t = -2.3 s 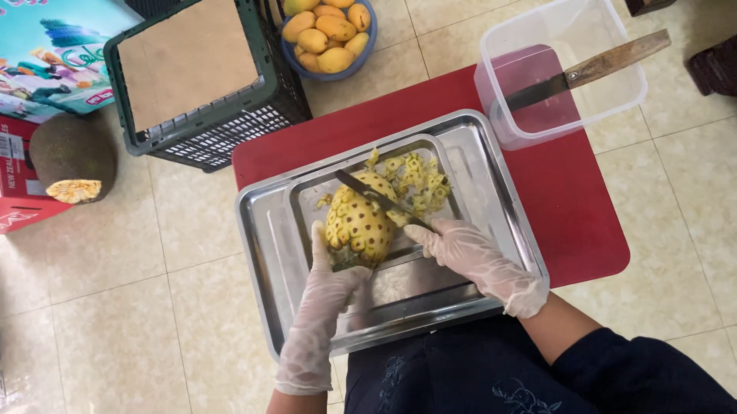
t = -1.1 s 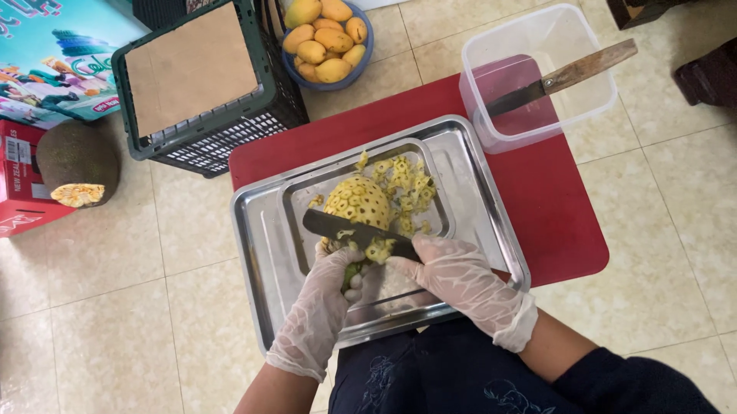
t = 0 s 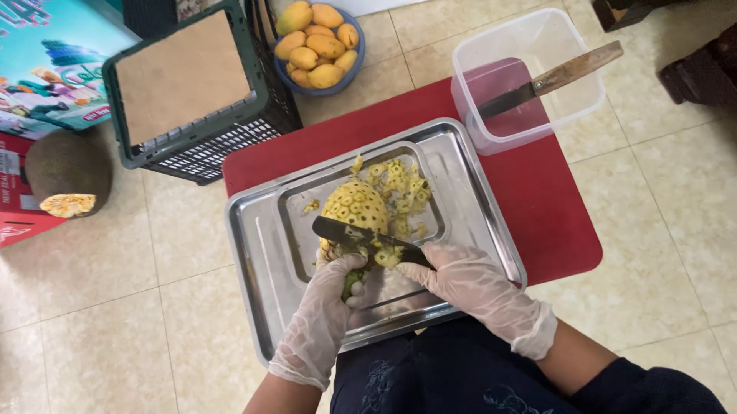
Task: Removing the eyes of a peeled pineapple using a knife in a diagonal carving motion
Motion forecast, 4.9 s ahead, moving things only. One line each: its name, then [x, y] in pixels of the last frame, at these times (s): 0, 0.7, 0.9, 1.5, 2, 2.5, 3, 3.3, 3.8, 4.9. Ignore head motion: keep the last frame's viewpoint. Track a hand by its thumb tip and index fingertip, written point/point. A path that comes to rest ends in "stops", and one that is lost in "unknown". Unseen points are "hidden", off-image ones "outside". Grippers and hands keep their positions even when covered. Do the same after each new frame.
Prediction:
peeled yellow pineapple: [352, 221] [356, 224] [356, 228] [355, 230] [349, 227] [352, 230] [338, 227] stops
dark-bladed carving knife: [389, 245] [385, 222] [373, 199] [372, 191] [396, 226] [375, 197] [397, 216] [383, 260] [357, 226] [370, 243]
left hand: [367, 260]/[343, 251] [371, 264]/[336, 249] [374, 268]/[331, 247] [362, 283]/[337, 246] [356, 274]/[335, 267] [359, 278]/[339, 258] [347, 268]/[300, 238] [348, 269]/[298, 245] [352, 274]/[301, 248] [345, 274]/[299, 241]
right hand: [396, 265]/[418, 257] [387, 237]/[413, 240] [366, 208]/[392, 217] [375, 198]/[393, 214] [407, 244]/[418, 260] [372, 205]/[394, 208] [406, 225]/[416, 259] [395, 285]/[423, 280] [353, 248]/[384, 250] [381, 267]/[398, 265]

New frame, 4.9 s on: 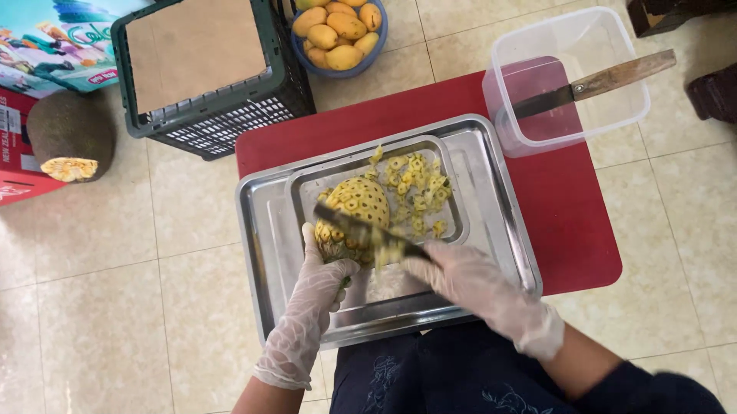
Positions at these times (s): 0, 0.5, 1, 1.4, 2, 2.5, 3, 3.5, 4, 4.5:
dark-bladed carving knife: [388, 239] [386, 228] [393, 249] [376, 228] [404, 199] [383, 204] [377, 189] [405, 196] [438, 234] [404, 241]
left hand: [357, 268]/[311, 229] [372, 263]/[321, 225] [363, 270]/[314, 229] [363, 270]/[316, 232] [363, 273]/[318, 233] [357, 272]/[313, 233] [363, 266]/[316, 227] [368, 266]/[319, 231] stops
right hand: [400, 266]/[414, 264] [387, 254]/[420, 262] [400, 275]/[424, 259] [378, 249]/[403, 257] [408, 211]/[422, 248] [383, 215]/[411, 227] [377, 190]/[401, 208] [398, 192]/[405, 238] [450, 220]/[448, 279] [408, 262]/[428, 252]

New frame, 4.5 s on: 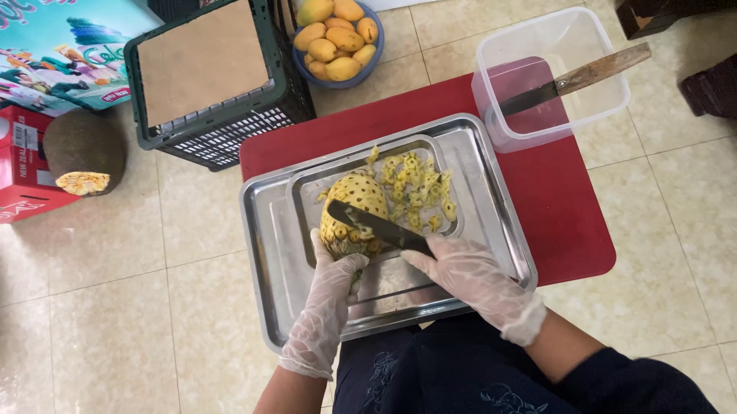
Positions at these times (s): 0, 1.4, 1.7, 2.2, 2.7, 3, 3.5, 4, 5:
peeled yellow pineapple: [354, 214] [349, 221] [348, 220] [344, 224] [344, 226] [344, 219] [347, 211] [349, 214] [350, 219]
dark-bladed carving knife: [398, 236] [394, 222] [396, 182] [382, 202] [387, 177] [409, 186] [389, 245] [371, 219] [391, 245]
left hand: [369, 258]/[319, 232] [360, 266]/[318, 238] [345, 273]/[316, 235] [339, 279]/[315, 238] [336, 283]/[318, 241] [327, 277]/[301, 221] [351, 255]/[303, 213] [352, 265]/[303, 224] [349, 271]/[308, 225]
right hand: [402, 255]/[423, 247] [398, 242]/[420, 246] [396, 187]/[401, 216] [388, 211]/[416, 234] [388, 182]/[390, 210] [417, 193]/[421, 233] [402, 268]/[422, 258] [373, 236]/[397, 250] [403, 266]/[420, 262]

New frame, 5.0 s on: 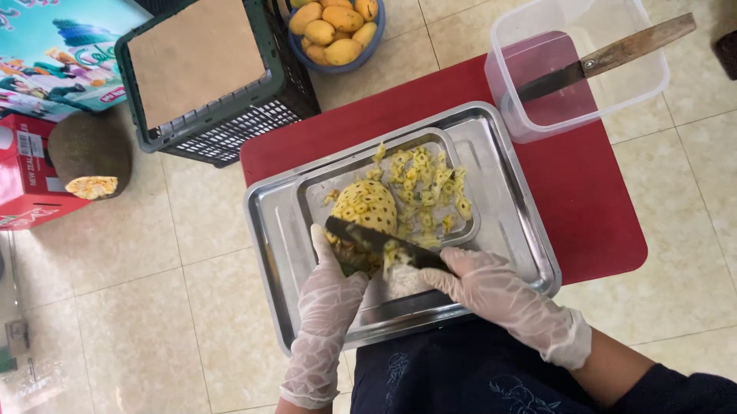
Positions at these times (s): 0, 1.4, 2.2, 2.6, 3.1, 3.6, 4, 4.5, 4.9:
dark-bladed carving knife: [407, 250] [393, 219] [409, 233] [413, 220] [394, 206] [408, 190] [409, 238] [410, 193] [397, 213]
left hand: [363, 279]/[318, 232] [368, 272]/[318, 223] [365, 273]/[313, 223] [361, 274]/[312, 226] [357, 278]/[312, 228] [353, 278]/[308, 230] [356, 272]/[308, 230] [346, 277]/[306, 231] [347, 281]/[304, 235]
right hand: [420, 274]/[437, 265] [395, 237]/[418, 236] [420, 249]/[437, 252] [421, 235]/[425, 251] [396, 222]/[427, 244] [407, 186]/[410, 226] [419, 257]/[434, 241] [415, 195]/[419, 238] [397, 231]/[420, 236]

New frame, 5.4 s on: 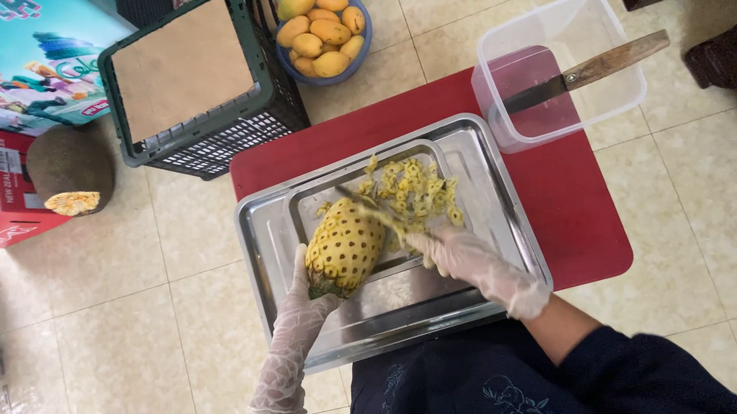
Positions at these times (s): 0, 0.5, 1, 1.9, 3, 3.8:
peeled yellow pineapple: [344, 245] [348, 245] [357, 244] [362, 230] stops
dark-bladed carving knife: [400, 224] [390, 207] [407, 224] [388, 237] [409, 261] [394, 232]
left hand: [334, 298]/[299, 246] [338, 299]/[299, 245] [338, 280]/[359, 281] [372, 274]/[346, 273] [373, 272]/[356, 267] [372, 273]/[358, 267]
right hand: [407, 233]/[417, 229] [386, 206]/[402, 241] [412, 232]/[422, 222] [392, 259]/[408, 252] [417, 282]/[444, 282] [402, 251]/[426, 239]

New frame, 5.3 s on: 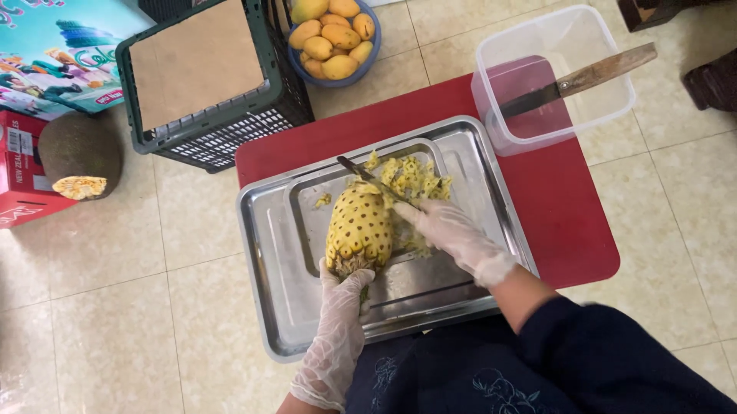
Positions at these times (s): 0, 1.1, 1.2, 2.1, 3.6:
dark-bladed carving knife: [394, 197] [407, 222] [395, 204] [396, 205] [398, 200]
left hand: [367, 275]/[346, 256] [375, 277]/[317, 241] [370, 275]/[313, 243] [364, 283]/[313, 239] [353, 285]/[314, 237]
right hand: [393, 205]/[401, 219] [411, 238]/[431, 240] [396, 220]/[424, 238] [396, 217]/[415, 235] [396, 207]/[412, 228]

